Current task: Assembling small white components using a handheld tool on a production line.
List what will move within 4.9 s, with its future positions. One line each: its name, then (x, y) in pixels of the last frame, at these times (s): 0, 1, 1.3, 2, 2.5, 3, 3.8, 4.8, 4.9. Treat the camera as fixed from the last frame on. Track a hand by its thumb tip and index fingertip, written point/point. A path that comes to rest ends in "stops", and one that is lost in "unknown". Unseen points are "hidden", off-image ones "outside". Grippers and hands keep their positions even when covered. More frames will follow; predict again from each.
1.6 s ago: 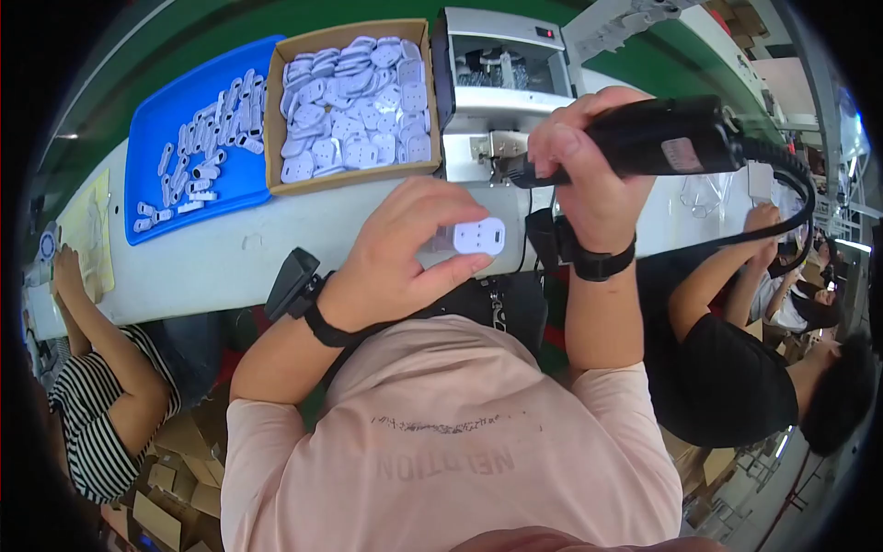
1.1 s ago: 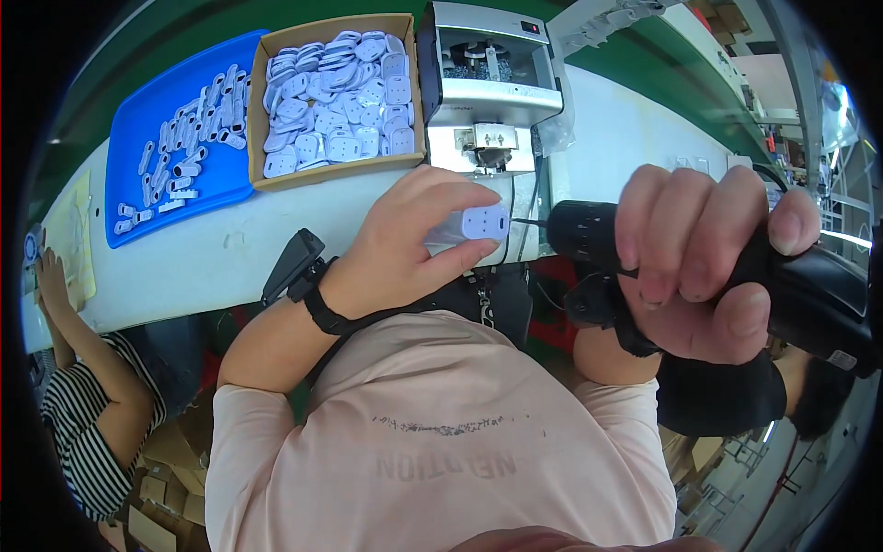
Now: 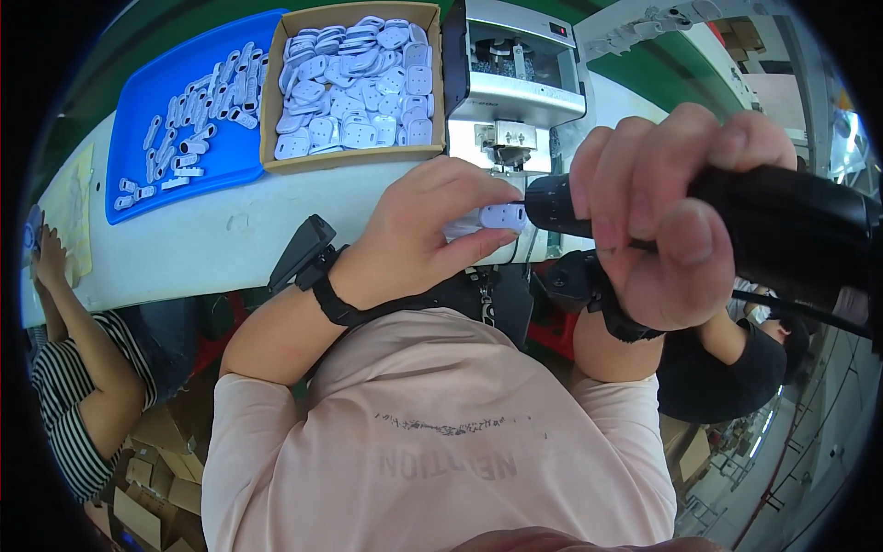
black electric screwdriver: (717, 224) (639, 142) (689, 211) (722, 251) (710, 290) (647, 137) (727, 256) (722, 236) (725, 240)
lavender handheld fan: (486, 219) (476, 246) (484, 239) (498, 216) (500, 228) (480, 231) (504, 232) (512, 183) (476, 192)
left hand: (505, 239)/(517, 197) (489, 263)/(493, 213) (498, 260)/(501, 214) (513, 242)/(524, 216) (511, 250)/(523, 217) (498, 254)/(504, 204) (517, 251)/(529, 215) (519, 223)/(522, 171) (480, 245)/(495, 180)
right hand: (693, 214)/(728, 104) (552, 129)/(588, 94) (650, 190)/(683, 149) (724, 277)/(762, 191) (689, 314)/(747, 254) (553, 122)/(594, 91) (741, 304)/(782, 222) (698, 183)/(711, 162) (729, 202)/(730, 182)

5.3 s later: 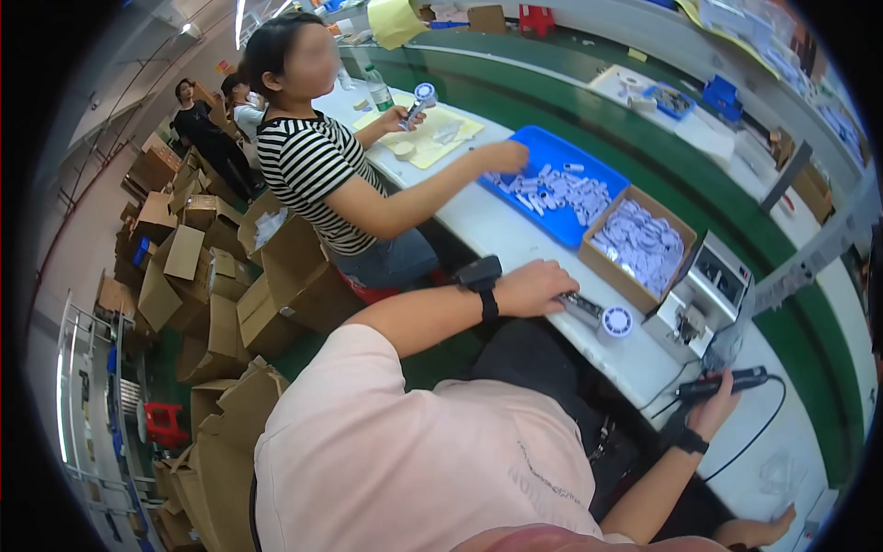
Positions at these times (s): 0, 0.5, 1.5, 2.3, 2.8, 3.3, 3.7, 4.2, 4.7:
lavender handheld fan: (596, 313) (480, 219) (594, 320) (603, 316) stops
narrow white panel with dark window: hidden hidden hidden (584, 233) (603, 275) (616, 288) (618, 294) (594, 326) (571, 328)
left hand: (560, 311)/(575, 294) (475, 249)/(466, 229) (555, 233)/(558, 218) (576, 226)/(598, 219) (588, 272)/(614, 264) (603, 280)/(632, 273) (603, 303)/(628, 266) (574, 344)/(600, 314) (563, 344)/(580, 314)
right hand: (730, 367)/(728, 368) (720, 368)/(720, 369) (610, 331)/(622, 300) (625, 329)/(638, 296) (612, 307)/(624, 266) (650, 324)/(665, 287) (620, 328)/(634, 295) (600, 334)/(606, 315) (570, 338)/(580, 324)

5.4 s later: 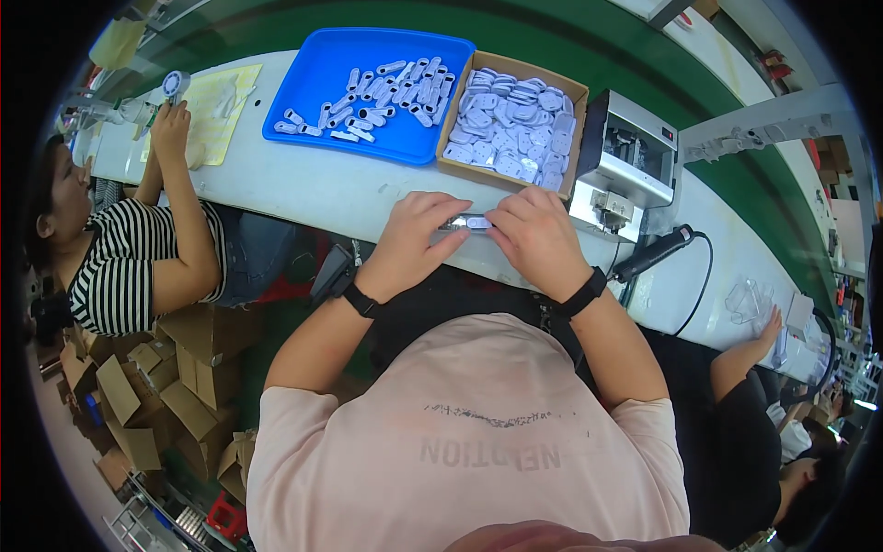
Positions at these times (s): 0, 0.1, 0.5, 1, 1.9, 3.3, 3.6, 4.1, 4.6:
lavender handheld fan: (483, 224) (482, 223) (484, 226) (477, 236) (480, 244) (394, 209) (241, 126) (250, 126) (250, 126)
narrow white panel with dark window: (472, 222) (474, 220) (481, 223) (471, 234) (472, 240) hidden hidden hidden hidden
left hand: (462, 230)/(469, 207) (467, 230)/(473, 210) (471, 230)/(478, 218) (467, 243)/(474, 217) (465, 252)/(475, 227) (382, 233)/(370, 212) (252, 143)/(247, 148) (344, 189)/(320, 163) (305, 152)/(290, 127)
right hand: (496, 234)/(492, 220) (496, 231)/(494, 217) (500, 233)/(495, 221) (495, 252)/(488, 233) (488, 256)/(486, 231) (537, 271)/(544, 237) (527, 269)/(531, 256) (536, 273)/(540, 266) (541, 282)/(541, 274)

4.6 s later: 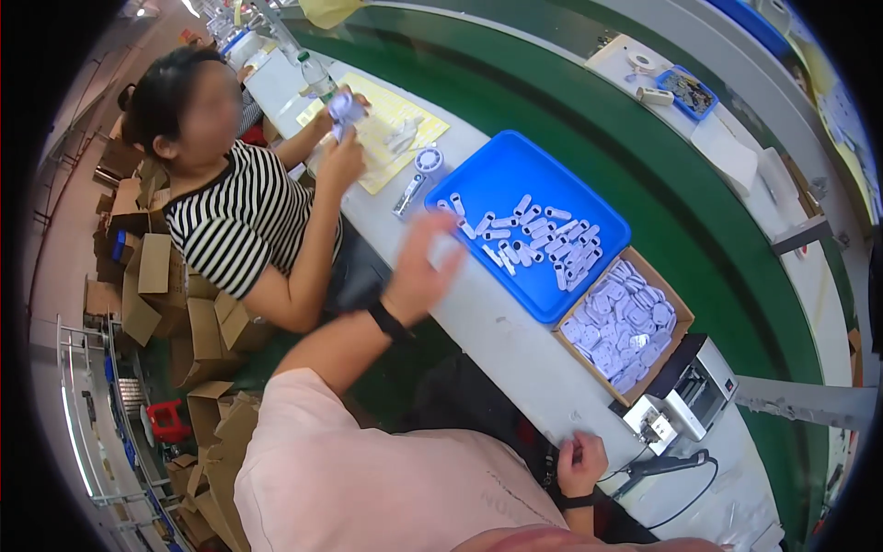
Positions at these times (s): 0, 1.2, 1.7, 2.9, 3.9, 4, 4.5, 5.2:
lavender handheld fan: (418, 179) (501, 328) (529, 448) (525, 441) (509, 436) (510, 435) (519, 429) (529, 423)
left hand: (459, 249)/(458, 221) (488, 367)/(528, 338) (516, 469)/(559, 424) (502, 445)/(528, 425) (497, 426)/(505, 405) (497, 424)/(505, 403) (511, 418)/(516, 394) (531, 418)/(541, 397)
right hand: (573, 442)/(577, 436) (579, 434)/(587, 424) (515, 466)/(540, 436) (524, 460)/(548, 437) (499, 463)/(532, 439) (498, 462)/(532, 438) (508, 448)/(542, 427) (520, 436)/(558, 418)

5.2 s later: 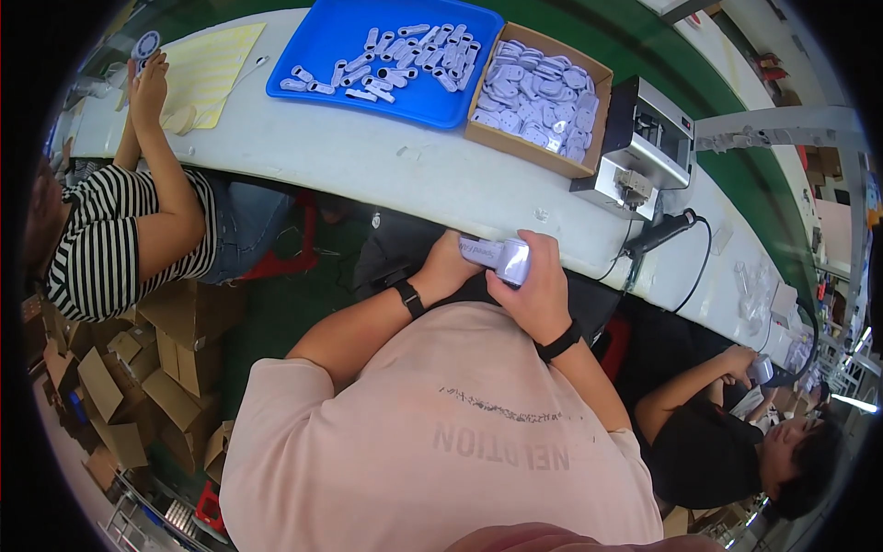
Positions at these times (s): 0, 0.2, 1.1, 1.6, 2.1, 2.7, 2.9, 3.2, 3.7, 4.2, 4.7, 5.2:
lavender handheld fan: (497, 258) (497, 258) (495, 266) (499, 271) (495, 275) (319, 161) (258, 116) (245, 114) stops
left hand: (495, 256)/(492, 230) (494, 258)/(497, 238) (483, 271)/(481, 257) (485, 276)/(477, 247) (484, 289)/(485, 250) (341, 180)/(312, 150) (274, 140)/(251, 131) (268, 137)/(242, 121) (349, 179)/(330, 150) (477, 200)/(481, 171) (472, 201)/(476, 173) (464, 194)/(471, 169)
right hand: (495, 277)/(525, 236) (495, 278)/(522, 238) (495, 285)/(521, 247) (498, 285)/(524, 252) (501, 284)/(517, 235) (521, 235)/(521, 186) (516, 231)/(516, 192) (508, 233)/(506, 199) (512, 255)/(511, 221) (608, 276)/(619, 257) (633, 240)/(647, 246) (628, 243)/(645, 244)

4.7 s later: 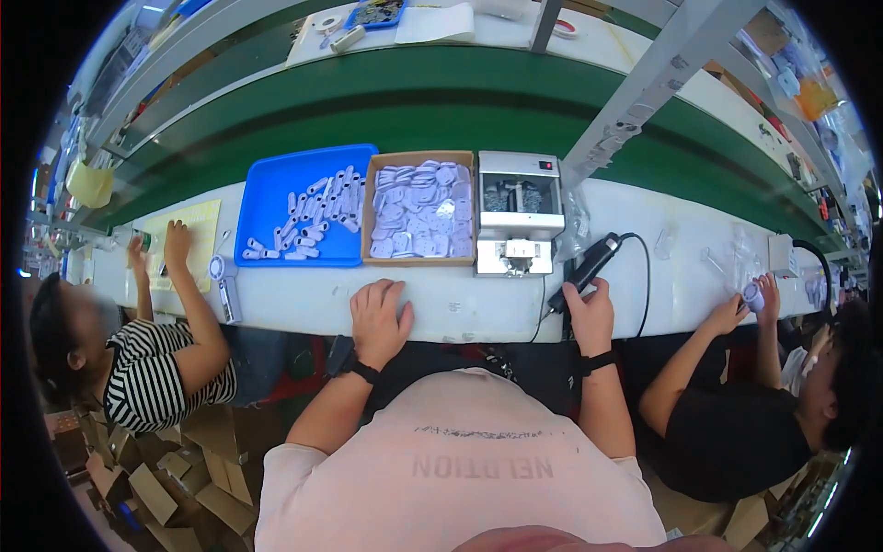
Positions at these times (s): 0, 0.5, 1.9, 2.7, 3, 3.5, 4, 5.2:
black electric screwdriver: (585, 272) (579, 270) (678, 308) (559, 304) (533, 274) (540, 275) (630, 296) (547, 252)
lavender handheld fan: (751, 297) (751, 297) (751, 297) (514, 313) (504, 306) (528, 319) (553, 324) (475, 317)
white square end cap: hidden hidden hidden (409, 221) (459, 288) (502, 298) (494, 308) (495, 311)
left hand: (406, 308)/(401, 285) (401, 303)/(398, 282) (380, 223)/(375, 202) (405, 230)/(412, 212) (451, 294)/(465, 272) (489, 309)/(509, 293) (490, 324)/(503, 303) (497, 325)/(500, 300)
right hand: (567, 287)/(591, 283) (563, 292)/(587, 283) (654, 315)/(666, 315) (533, 331)/(550, 300) (499, 315)/(516, 275) (508, 316)/(522, 275) (594, 297)/(622, 274) (517, 258)/(537, 233)

